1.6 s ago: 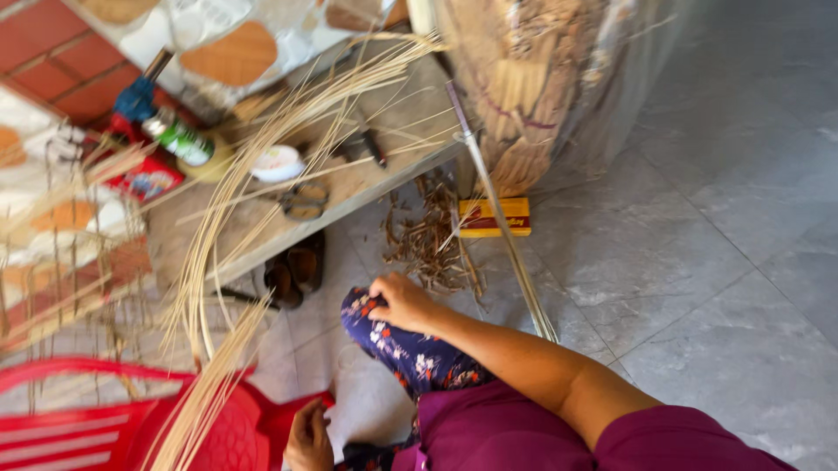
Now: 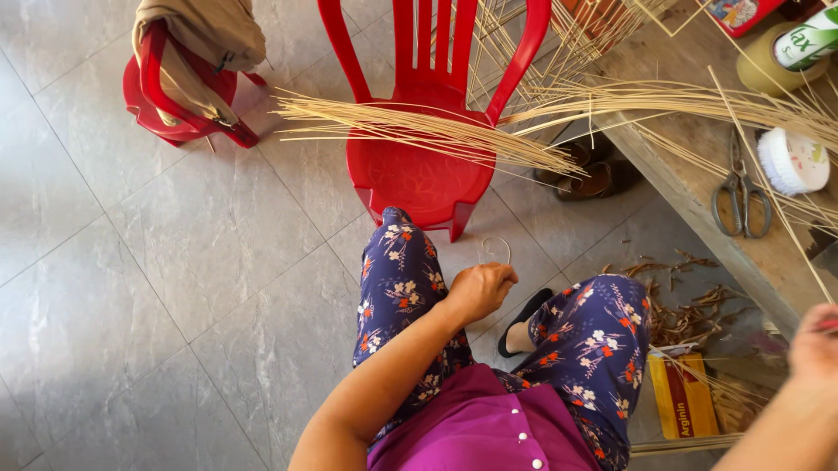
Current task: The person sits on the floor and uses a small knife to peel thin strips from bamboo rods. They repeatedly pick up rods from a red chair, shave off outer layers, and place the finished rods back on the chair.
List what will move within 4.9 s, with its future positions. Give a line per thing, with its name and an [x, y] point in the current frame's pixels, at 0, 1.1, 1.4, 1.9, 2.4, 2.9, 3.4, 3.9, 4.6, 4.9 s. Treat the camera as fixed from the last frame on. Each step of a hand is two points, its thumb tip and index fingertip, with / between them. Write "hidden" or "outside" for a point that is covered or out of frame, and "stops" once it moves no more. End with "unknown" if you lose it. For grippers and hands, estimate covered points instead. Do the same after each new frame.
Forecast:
red plastic chair: [423, 137] [414, 169] [427, 182] stops
small knife: hidden [557, 218] [557, 218] [552, 235] [542, 249] [534, 257] [539, 264] [515, 221] [509, 230] [503, 293]
thin bamboo rod: hidden hidden hidden hidden [446, 76] [384, 275] [412, 329] [494, 233] [458, 277] [470, 304]
left hand: [513, 281]/[514, 279] [381, 210]/[348, 188] [377, 236]/[366, 217] [413, 140]/[419, 139] [401, 77]/[406, 72] [450, 231]/[446, 231] [333, 378]/[323, 379] [320, 323]/[316, 321] [287, 394]/[283, 382] [376, 396]/[375, 359]

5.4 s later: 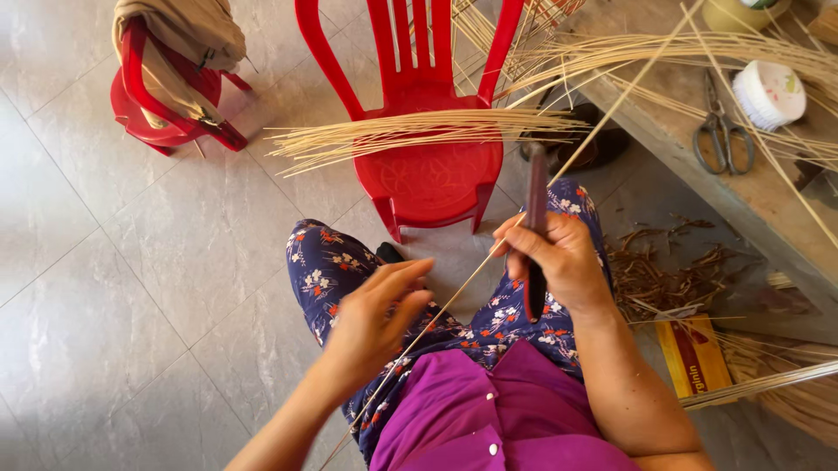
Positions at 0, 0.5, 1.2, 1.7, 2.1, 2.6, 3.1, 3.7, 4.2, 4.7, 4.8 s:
small knife: [536, 233] [528, 248] [513, 287] [513, 310] [513, 308] [541, 282] [610, 237] [580, 278] [523, 303] [552, 282] [551, 281]
thin bamboo rod: [511, 233] [496, 274] [490, 275] [516, 260] [522, 257] [476, 302] [445, 323] [485, 260] [530, 248] [492, 294] [484, 301]
left hand: [419, 298]/[424, 268] [493, 291]/[492, 289] [460, 305]/[466, 303] [468, 306]/[470, 300] [465, 315]/[469, 304] [446, 333]/[452, 324] [409, 354]/[416, 345] [434, 314]/[448, 315] [469, 314]/[474, 309] [455, 328]/[460, 327] [449, 333]/[454, 332]
right hand: [515, 230]/[506, 234] [513, 242]/[496, 242] [509, 286]/[477, 263] [501, 311]/[482, 274] [502, 306]/[489, 282] [531, 275]/[519, 255] [605, 221]/[589, 212] [575, 271]/[549, 230] [509, 300]/[493, 276] [532, 273]/[517, 264] [540, 266]/[524, 260]

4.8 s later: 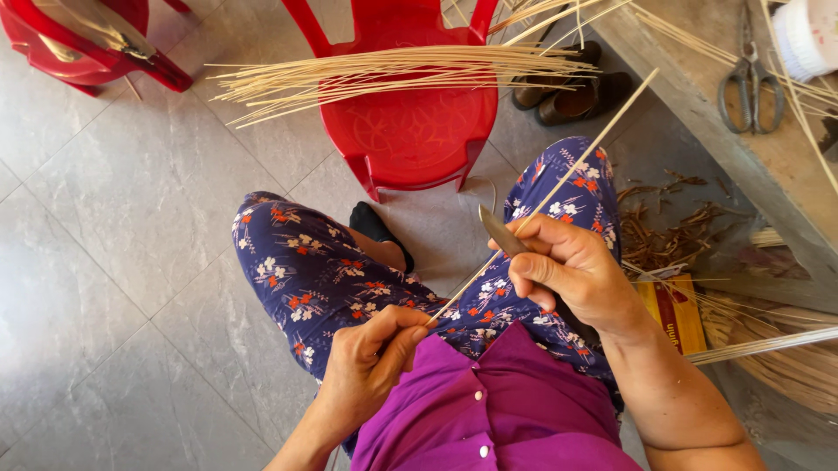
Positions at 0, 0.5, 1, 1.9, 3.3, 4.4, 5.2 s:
small knife: [534, 272] [601, 224] [604, 235] [488, 315] [540, 274] [596, 235] [503, 313]
thin bamboo rod: [458, 294] [420, 321] [442, 241] [498, 228] [494, 236] [487, 232] [495, 234]
left hand: [418, 330]/[425, 327] [388, 347]/[397, 343] [396, 311]/[409, 309] [429, 303]/[439, 303] [428, 305]/[437, 301] [419, 322]/[429, 322] [439, 309]/[446, 309]
right hand: [522, 256]/[505, 247] [589, 202]/[572, 194] [599, 211]/[581, 171] [466, 299]/[443, 268] [526, 256]/[499, 222] [580, 201]/[554, 171] [479, 298]/[456, 272]

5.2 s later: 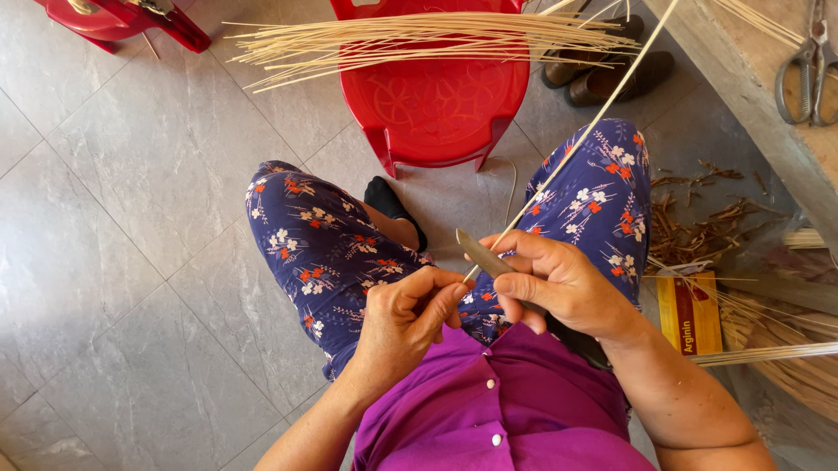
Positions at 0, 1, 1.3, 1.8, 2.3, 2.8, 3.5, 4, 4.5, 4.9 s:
small knife: [526, 296] [551, 287] [576, 263] [523, 296] [583, 241] [538, 293] [476, 316] [494, 301] [522, 279] [524, 278]
thin bamboo rod: [524, 212] [536, 217] [526, 225] [518, 221] [501, 238] [504, 235] [489, 216] [486, 230] [487, 242] [486, 243]
left hand: [461, 288]/[467, 288] [473, 281]/[481, 277] [453, 287]/[460, 286] [451, 289]/[457, 286] [420, 311]/[425, 309] [421, 311]/[434, 314] [421, 304]/[433, 305] [416, 315]/[431, 315] [406, 336]/[416, 322] [419, 314]/[435, 312]
right hand: [503, 279]/[478, 251] [542, 259]/[515, 220] [560, 245]/[533, 206] [501, 275]/[474, 255] [566, 209]/[540, 189] [518, 276]/[485, 236] [447, 320]/[422, 281] [470, 290]/[450, 274] [496, 264]/[476, 245] [496, 265]/[476, 242]

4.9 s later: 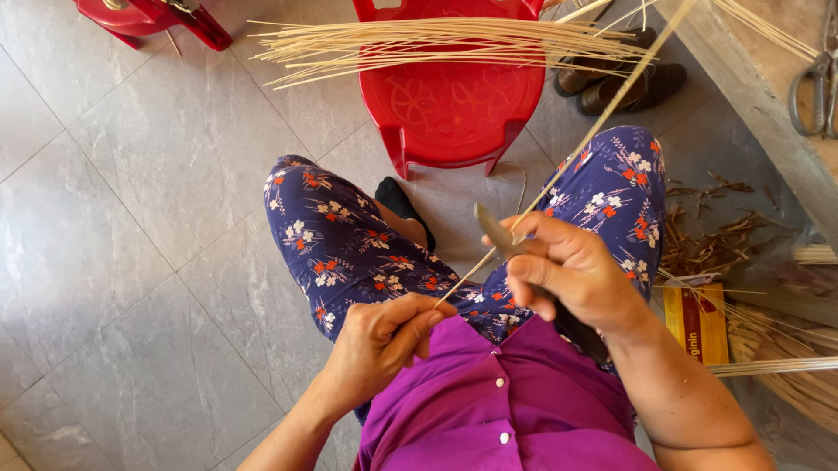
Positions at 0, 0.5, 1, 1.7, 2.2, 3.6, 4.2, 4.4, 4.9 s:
small knife: [538, 281] [509, 315] [525, 291] [532, 281] [605, 240] [517, 280] [679, 210] [713, 243] [672, 241]
thin bamboo rod: [501, 246] [508, 235] [504, 236] [502, 241] [482, 268] [493, 193] [469, 176] [476, 162] [513, 169]
left hand: [433, 314]/[449, 313] [431, 314]/[447, 314] [435, 318]/[449, 322] [442, 319]/[450, 296] [411, 319]/[428, 315] [468, 246]/[461, 195] [424, 253]/[440, 242] [421, 255]/[436, 243] [444, 265]/[457, 252]
right hand: [511, 268]/[491, 245] [488, 304]/[462, 266] [497, 282]/[475, 264] [512, 260]/[489, 243] [586, 206]/[564, 189] [500, 261]/[482, 213] [687, 191]/[688, 145] [732, 198]/[726, 181] [657, 220]/[660, 210]

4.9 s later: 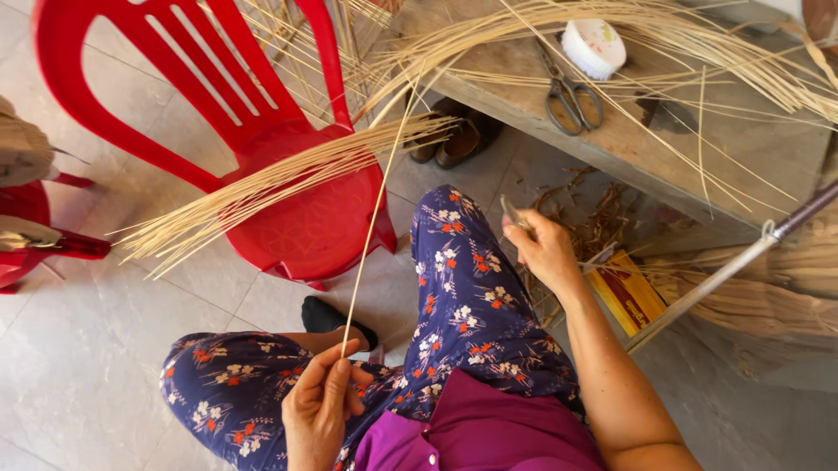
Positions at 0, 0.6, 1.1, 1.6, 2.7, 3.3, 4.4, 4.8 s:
small knife: [530, 239] [507, 239] [407, 248] [337, 131] [329, 147] [339, 143] [402, 135] [403, 227]
bundle of thin bamboo rods: [285, 181] [285, 181] [285, 181] [285, 181] [299, 212] stops
thin bamboo rod: [367, 249] [384, 306] [327, 272] [216, 138] [258, 159] [264, 151] [273, 155] [273, 155]
thin bamboo rod: hidden hidden hidden hidden hidden hidden [242, 200] [207, 259]
left hand: [342, 361]/[352, 342] [358, 354]/[365, 335] [268, 334]/[263, 307] [269, 215]/[250, 181] [276, 223]/[280, 207] [289, 223]/[273, 193] [253, 196]/[250, 195] [228, 246]/[227, 237]
right hand: [509, 229]/[510, 218] [478, 232]/[470, 205] [389, 251]/[369, 234] [298, 123]/[290, 110] [292, 148]/[291, 137] [308, 140]/[298, 123] [369, 98]/[364, 97] [380, 170]/[355, 187]

